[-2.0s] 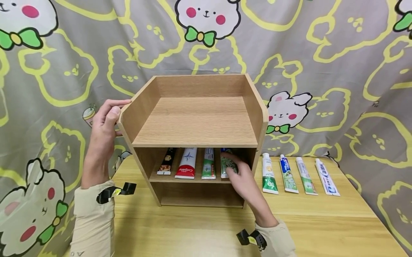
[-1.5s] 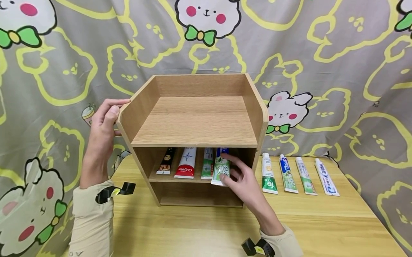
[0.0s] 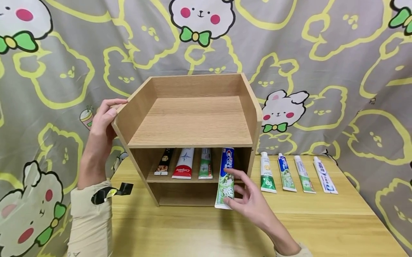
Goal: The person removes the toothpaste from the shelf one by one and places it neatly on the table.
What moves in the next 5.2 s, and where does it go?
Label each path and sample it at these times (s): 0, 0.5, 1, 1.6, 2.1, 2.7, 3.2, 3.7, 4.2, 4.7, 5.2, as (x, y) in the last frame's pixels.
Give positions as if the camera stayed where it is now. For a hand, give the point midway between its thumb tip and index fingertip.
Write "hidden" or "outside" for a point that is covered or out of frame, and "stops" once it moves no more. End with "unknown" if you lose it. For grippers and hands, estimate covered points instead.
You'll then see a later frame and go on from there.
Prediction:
blue and green Crest toothpaste tube: (227, 176) (230, 182) (236, 191) (244, 200) (260, 207) (268, 209) (272, 210) (274, 212) (275, 218) stops
right hand: (224, 186) (228, 193) (234, 204) (246, 214) (261, 221) (270, 220) (274, 219) (275, 221) (274, 225) (274, 228) (277, 228)

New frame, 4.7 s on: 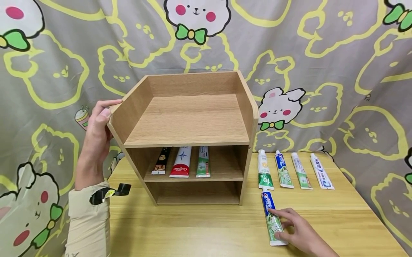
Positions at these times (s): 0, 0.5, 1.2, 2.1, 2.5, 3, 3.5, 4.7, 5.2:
blue and green Crest toothpaste tube: (272, 216) (271, 215) (271, 205) stops
right hand: (272, 225) (275, 225) (278, 219) (260, 205) (250, 198) (232, 188) (217, 174) (198, 161) (197, 164)

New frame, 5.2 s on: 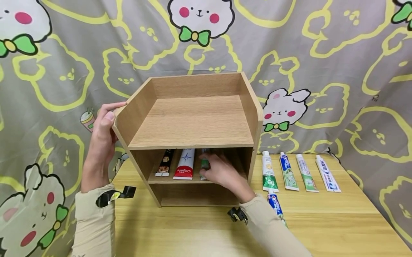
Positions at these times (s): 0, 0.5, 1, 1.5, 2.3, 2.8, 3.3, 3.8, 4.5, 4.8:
white and green toothpaste tube: (205, 161) (207, 163) (210, 163) (212, 168) (216, 176) (217, 182) (226, 186) (234, 186) (246, 185) (248, 185)
right hand: (201, 166) (204, 164) (209, 167) (211, 174) (216, 186) (219, 194) (228, 200) (237, 201) (249, 200) (251, 199)

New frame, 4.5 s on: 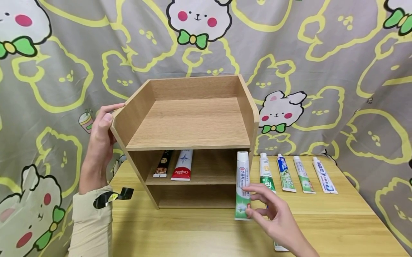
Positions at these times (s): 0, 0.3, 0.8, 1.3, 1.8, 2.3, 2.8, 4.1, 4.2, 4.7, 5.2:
white and green toothpaste tube: (243, 186) (245, 186) (254, 186) (274, 191) hidden (286, 215) (291, 215) (296, 221) (296, 221) (296, 215) (296, 215)
right hand: (246, 201) (248, 200) (256, 202) (275, 204) (288, 209) (294, 215) (300, 220) (303, 230) (304, 230) (305, 224) (291, 214)

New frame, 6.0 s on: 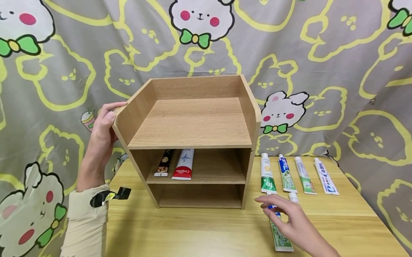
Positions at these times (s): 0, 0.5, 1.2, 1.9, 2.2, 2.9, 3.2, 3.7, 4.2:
right hand: (260, 207) (243, 200) (222, 189) (198, 177) (191, 170) (179, 160) (177, 163) (180, 164) (186, 165)

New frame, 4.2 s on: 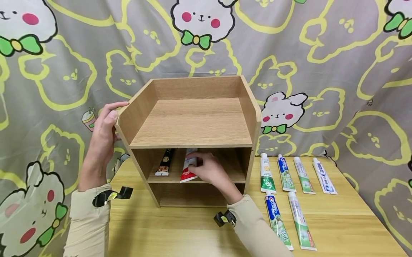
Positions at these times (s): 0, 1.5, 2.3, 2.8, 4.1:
white and red Colgate toothpaste tube: (191, 161) (198, 167) (201, 178) (205, 185) (228, 191)
right hand: (187, 165) (198, 175) (201, 191) (205, 197) (229, 207)

